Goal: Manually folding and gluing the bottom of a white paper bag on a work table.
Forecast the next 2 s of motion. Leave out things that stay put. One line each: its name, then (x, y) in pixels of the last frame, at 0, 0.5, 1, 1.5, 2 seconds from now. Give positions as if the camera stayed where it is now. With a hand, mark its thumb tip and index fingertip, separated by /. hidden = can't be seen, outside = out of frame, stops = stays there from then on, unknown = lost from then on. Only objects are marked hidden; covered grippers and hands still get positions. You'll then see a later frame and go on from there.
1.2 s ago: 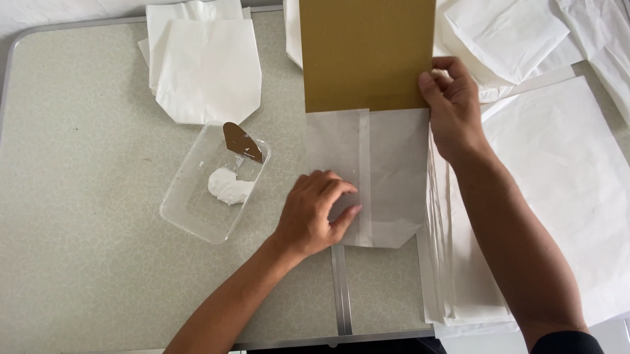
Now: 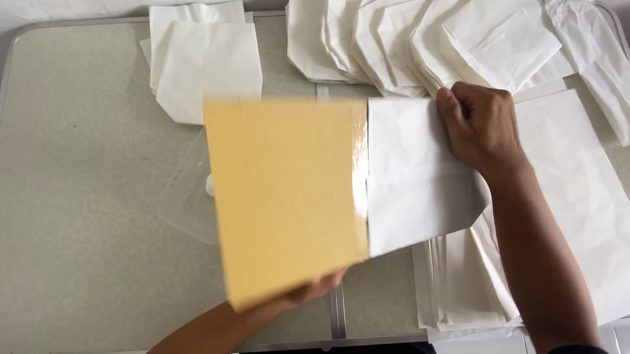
white paper bag: (425, 172) (371, 224) (357, 203) (363, 202) (370, 175)
gold cardboard template: (290, 192) (340, 308) (330, 303) (347, 303) (352, 289)
left hand: (337, 265)/(362, 246) (340, 220)/(344, 188) (321, 215)/(323, 192) (332, 274)/(313, 198) (331, 272)/(319, 217)
right hand: (440, 93)/(465, 124) (325, 165)/(344, 157) (376, 144)/(376, 140) (373, 135)/(376, 144) (382, 110)/(379, 114)

